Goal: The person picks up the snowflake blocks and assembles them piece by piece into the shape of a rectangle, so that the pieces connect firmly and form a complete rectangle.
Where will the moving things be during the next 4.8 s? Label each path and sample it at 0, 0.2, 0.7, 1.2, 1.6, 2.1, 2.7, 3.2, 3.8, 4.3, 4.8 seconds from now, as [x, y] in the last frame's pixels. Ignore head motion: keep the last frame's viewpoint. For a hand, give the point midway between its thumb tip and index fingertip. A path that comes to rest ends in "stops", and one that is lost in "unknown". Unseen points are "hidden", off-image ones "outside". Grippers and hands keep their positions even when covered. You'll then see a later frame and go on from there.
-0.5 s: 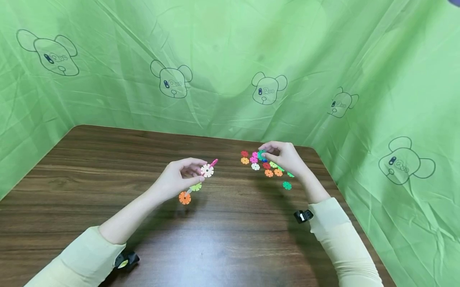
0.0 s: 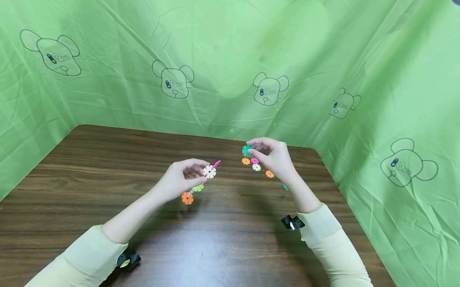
multicolored snowflake block chain: [203, 179] [203, 180] [206, 181] [203, 186] [202, 188] [201, 186] [204, 188] [206, 190] [204, 191] [199, 192] [199, 193]
teal green snowflake block: [247, 151] [241, 153] [231, 160] [226, 167] [225, 169] [222, 169] [222, 167] [220, 166] [216, 166] [210, 166] [211, 167]
left hand: [205, 174] [206, 174] [209, 175] [212, 179] [212, 179] [211, 179] [215, 177] [214, 175] [211, 171] [206, 172] [206, 172]
right hand: [247, 148] [241, 150] [230, 157] [224, 165] [221, 167] [219, 165] [219, 164] [220, 160] [242, 158] [256, 161] [256, 166]

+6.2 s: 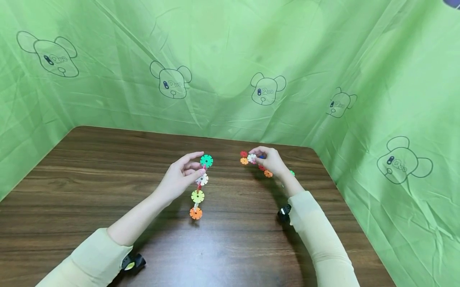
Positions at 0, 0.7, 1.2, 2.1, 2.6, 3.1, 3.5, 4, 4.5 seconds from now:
teal green snowflake block: [206, 161] [208, 161] [209, 160] [210, 160] [207, 163] [207, 165] [206, 168] [202, 165] [196, 164]
white snowflake block: [252, 159] [241, 153] [228, 157] [221, 160] [218, 165] [217, 166] [215, 168] [211, 165] [206, 163]
left hand: [203, 163] [205, 164] [207, 163] [208, 162] [204, 161] [204, 163] [204, 166] [199, 164] [193, 164]
right hand: [251, 157] [241, 151] [228, 155] [219, 161] [216, 165] [214, 167] [214, 169] [221, 165] [256, 163]

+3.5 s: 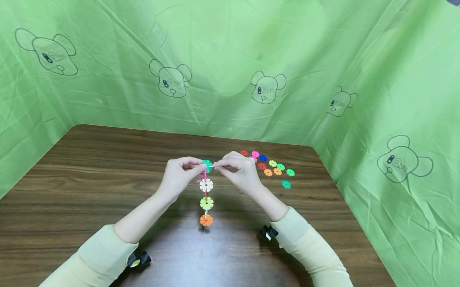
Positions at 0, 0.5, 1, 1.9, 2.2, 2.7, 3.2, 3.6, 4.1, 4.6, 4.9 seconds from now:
multicolored snowflake block chain: [206, 194] [202, 192] [195, 191] [194, 190] [194, 190] [194, 190] [194, 188] [194, 187] [197, 183] stops
teal green snowflake block: [206, 167] [202, 164] [195, 163] [194, 163] [194, 163] [193, 162] [194, 160] [195, 159] [198, 157] [201, 160] [202, 160]
white snowflake block: [215, 167] [211, 164] [205, 162] [204, 163] [204, 163] [204, 162] [203, 160] [205, 159] [208, 158] [211, 161] [212, 161]
teal green snowflake block: [286, 185] [286, 185] [286, 185] [286, 185] [286, 184] [284, 181] [280, 168] [272, 156] [265, 143] [241, 153] [228, 160]
left hand: [204, 165] [199, 163] [193, 163] [190, 162] [191, 163] [190, 162] [190, 160] [192, 159] [195, 158] [198, 160] [199, 160]
right hand: [214, 168] [221, 164] [256, 162] [285, 183] [286, 185] [285, 181] [280, 167] [271, 155] [263, 142] [242, 150] [229, 158]

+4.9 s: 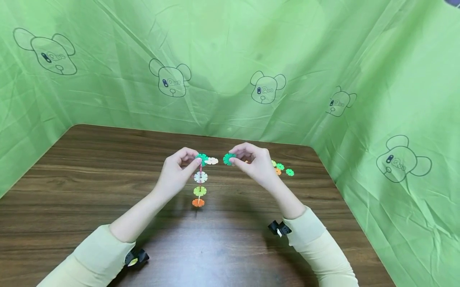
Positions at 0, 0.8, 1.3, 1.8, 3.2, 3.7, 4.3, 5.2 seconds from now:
teal green snowflake block: [229, 159] [224, 163] [222, 166] [221, 167] [216, 163] stops
right hand: [229, 157] [222, 162] [221, 165] [219, 165] [247, 161] [266, 164] [266, 173] [265, 170]

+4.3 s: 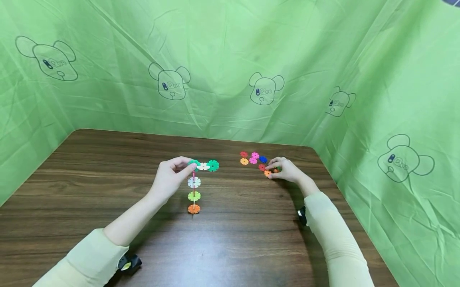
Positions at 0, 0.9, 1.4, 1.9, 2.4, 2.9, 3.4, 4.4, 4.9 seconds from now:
multicolored snowflake block chain: [194, 190] [194, 187] [194, 187] [195, 187] [198, 181] stops
teal green snowflake block: [193, 164] [195, 163] [195, 163] [198, 161] [200, 160] [201, 159] [202, 162] [195, 165] [195, 168]
teal green snowflake block: [213, 166] [214, 165] [214, 165] [217, 164] [220, 162] [221, 160] [221, 162] [216, 165] [215, 166]
orange snowflake block: [267, 173] [268, 170] [266, 160] [255, 152] [244, 153] [234, 156] [229, 159] [222, 162] [221, 164]
left hand: [194, 166] [195, 164] [195, 164] [198, 163] [203, 162] [204, 160] [205, 163] [208, 166] [208, 168]
right hand: [267, 174] [265, 171] [264, 160] [255, 152] [243, 151] [233, 155] [228, 158] [223, 159] [223, 162]

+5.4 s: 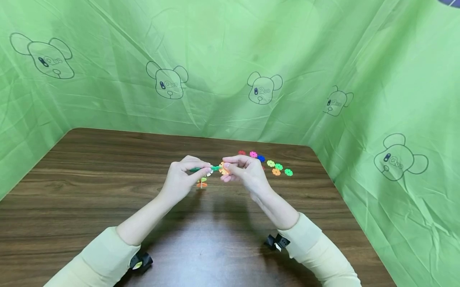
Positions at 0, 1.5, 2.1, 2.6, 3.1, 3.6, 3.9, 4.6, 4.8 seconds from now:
multicolored snowflake block chain: [202, 179] [184, 185] [186, 186] [186, 186] [184, 187] [186, 187] stops
teal green snowflake block: [195, 170] [179, 166] [181, 165] stops
white snowflake block: [208, 171] [192, 169] [194, 167] stops
teal green snowflake block: [216, 168] [200, 167] stops
orange snowflake block: [224, 168] [210, 167] [211, 166] stops
orange snowflake block: [276, 171] [276, 171] [276, 171] [275, 171] [277, 167] [270, 156] [264, 151] [239, 155] [233, 158]
left hand: [209, 170] [193, 167] [194, 164] [197, 164] [196, 167] [197, 166] stops
right hand: [222, 163] [268, 162] [276, 171] [275, 172] [277, 167] [270, 156] [264, 151] [238, 153] [231, 158]

